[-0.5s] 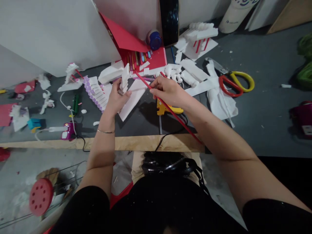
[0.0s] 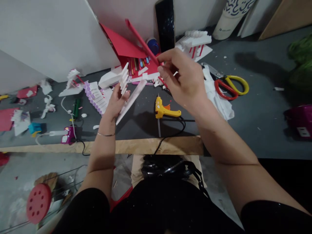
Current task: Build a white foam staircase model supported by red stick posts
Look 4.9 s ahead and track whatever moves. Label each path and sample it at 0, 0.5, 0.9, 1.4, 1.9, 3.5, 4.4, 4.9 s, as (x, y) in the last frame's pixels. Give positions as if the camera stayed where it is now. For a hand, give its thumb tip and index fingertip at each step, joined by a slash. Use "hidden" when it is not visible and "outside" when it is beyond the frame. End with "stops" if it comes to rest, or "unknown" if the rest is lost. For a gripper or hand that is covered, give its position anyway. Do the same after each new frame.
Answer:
scissors with red and yellow handles: (225, 81) (225, 81) (225, 81) (225, 81) (225, 81) (225, 67) (176, 104) (175, 106)
long red stick: (155, 60) (196, 91) (191, 89) (197, 85) (188, 72) (158, 55) (163, 56) (165, 58)
white foam staircase on flat base: (128, 90) (130, 94) (133, 94) (132, 95) (125, 100) stops
left hand: (131, 90)/(128, 85) (130, 99)/(124, 82) (134, 101)/(126, 82) (136, 100)/(123, 84) (139, 95)/(142, 92) (150, 94)/(151, 100) (154, 94)/(155, 101) (154, 94)/(155, 102)
right hand: (160, 68)/(152, 68) (159, 86)/(155, 87) (158, 87)/(154, 88) (161, 85)/(156, 86) (157, 91)/(154, 93) (208, 84)/(216, 70) (166, 111)/(173, 108) (165, 112)/(174, 111)

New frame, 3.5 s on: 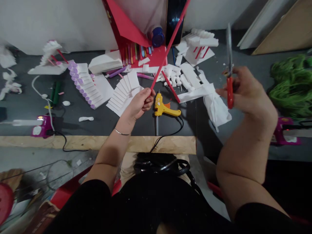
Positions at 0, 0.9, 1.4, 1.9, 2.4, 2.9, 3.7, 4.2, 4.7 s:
scissors with red and yellow handles: (230, 73) (180, 104) (180, 105) (179, 105) (179, 105) (179, 105) (176, 104) (177, 105) (185, 96)
long red stick: (169, 46) (173, 48) (176, 51) (177, 54) (179, 57) (179, 57) (181, 59) (182, 59) (176, 57)
left hand: (151, 89)/(152, 95) (156, 89)/(156, 97) (155, 90)/(157, 98) (159, 89)/(157, 98) (159, 90)/(159, 99) (160, 90)/(159, 98) (161, 91)/(160, 99) (161, 91)/(160, 99) (160, 89)/(162, 97)
right hand: (210, 88)/(218, 75) (169, 109)/(172, 107) (169, 111)/(174, 110) (169, 111)/(174, 109) (168, 110)/(173, 109) (167, 110)/(172, 110) (165, 112)/(171, 106) (165, 109)/(170, 108) (173, 102)/(182, 96)

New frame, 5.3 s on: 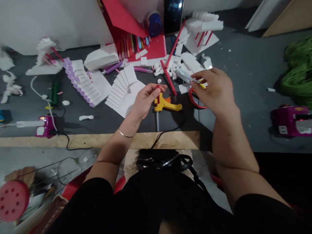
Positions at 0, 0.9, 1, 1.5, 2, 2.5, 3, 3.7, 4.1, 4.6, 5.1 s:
short red stick piece: (158, 93) (143, 80) (143, 80) (141, 80) (142, 77) (146, 87) (151, 89) (155, 91) (154, 89) (156, 91) (157, 95)
left hand: (160, 87)/(161, 91) (138, 92)/(122, 70) (136, 89)/(121, 69) (136, 89)/(123, 73) (136, 89)/(121, 71) (153, 84)/(146, 85) (152, 85)/(151, 89) (157, 85)/(155, 94) (158, 87)/(158, 90) (162, 86)/(160, 93) (167, 90)/(158, 96)
right hand: (190, 86)/(187, 79) (144, 85)/(141, 85) (144, 85)/(141, 85) (140, 85)/(138, 85) (141, 82)/(143, 81) (145, 92)/(148, 92) (148, 95)/(154, 98) (156, 94)/(157, 101) (152, 94)/(159, 98) (163, 87)/(160, 86) (159, 92)/(159, 92)

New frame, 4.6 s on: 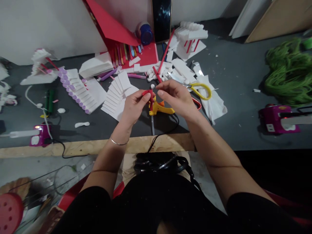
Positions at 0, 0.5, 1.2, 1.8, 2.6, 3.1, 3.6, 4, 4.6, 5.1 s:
short red stick piece: (149, 97) (150, 101) (151, 98) (148, 98) (131, 88) (130, 86) (137, 83) (140, 85) (141, 87) (140, 88)
yellow hot glue gun: (157, 107) (157, 107) (157, 107) (157, 107) (157, 107) (154, 103) (160, 102) (168, 100) stops
left hand: (154, 93)/(153, 98) (159, 96)/(151, 102) (157, 97)/(155, 102) (160, 98)/(152, 99) (141, 87)/(139, 88) (137, 87)/(136, 87) (145, 83)/(143, 84) (148, 84)/(147, 85) (149, 87)/(149, 88) (149, 87)/(148, 89)
right hand: (155, 93)/(153, 92) (152, 98)/(152, 97) (153, 98)/(155, 97) (152, 95)/(156, 95) (157, 106)/(157, 98) (160, 112)/(158, 103) unknown

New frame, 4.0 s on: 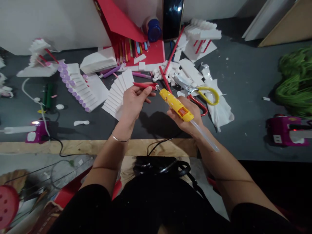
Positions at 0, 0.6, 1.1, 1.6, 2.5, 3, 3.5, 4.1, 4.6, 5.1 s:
short red stick piece: (145, 85) (146, 88) (145, 89) (145, 88) (150, 91) (154, 93) (154, 94) (158, 95) (159, 94) (143, 87)
yellow hot glue gun: (176, 105) (173, 107) (173, 106) (174, 105) (189, 94) (184, 94) (182, 97) (187, 93) (185, 94) (178, 94)
left hand: (154, 85)/(152, 86) (155, 88)/(155, 89) (155, 89)/(154, 90) (154, 89)/(153, 90) (161, 91)/(158, 93) (165, 93)/(159, 97) (165, 93)/(156, 99) (170, 98)/(165, 95) (167, 98)/(162, 96) (151, 82)/(146, 92)
right hand: (165, 111)/(171, 112) (159, 115)/(172, 115) (159, 115)/(177, 113) (161, 113)/(179, 113) (167, 105)/(176, 100) (165, 102)/(171, 98) (164, 105)/(168, 99) (166, 101)/(175, 100) (167, 102)/(172, 99) (161, 106)/(166, 99)

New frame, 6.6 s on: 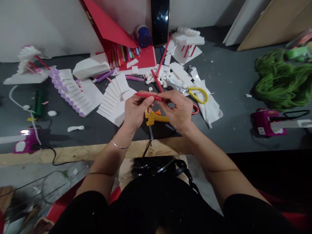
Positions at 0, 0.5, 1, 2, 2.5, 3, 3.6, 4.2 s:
short red stick piece: (148, 96) (151, 97) (149, 94) (149, 97) (155, 88) (148, 96) (144, 91) (152, 89)
left hand: (158, 96)/(154, 96) (158, 97)/(155, 99) (155, 97)/(155, 97) (137, 80)/(142, 90) (158, 95)/(156, 94) (157, 92)/(153, 98) (153, 93)/(152, 97) (148, 97)/(146, 96)
right hand: (155, 99)/(151, 100) (158, 101)/(155, 101) (157, 103)/(158, 102) (155, 103)/(157, 103) (161, 96)/(163, 98) (155, 103)/(159, 104) (153, 104)/(154, 104) (147, 95)/(148, 94)

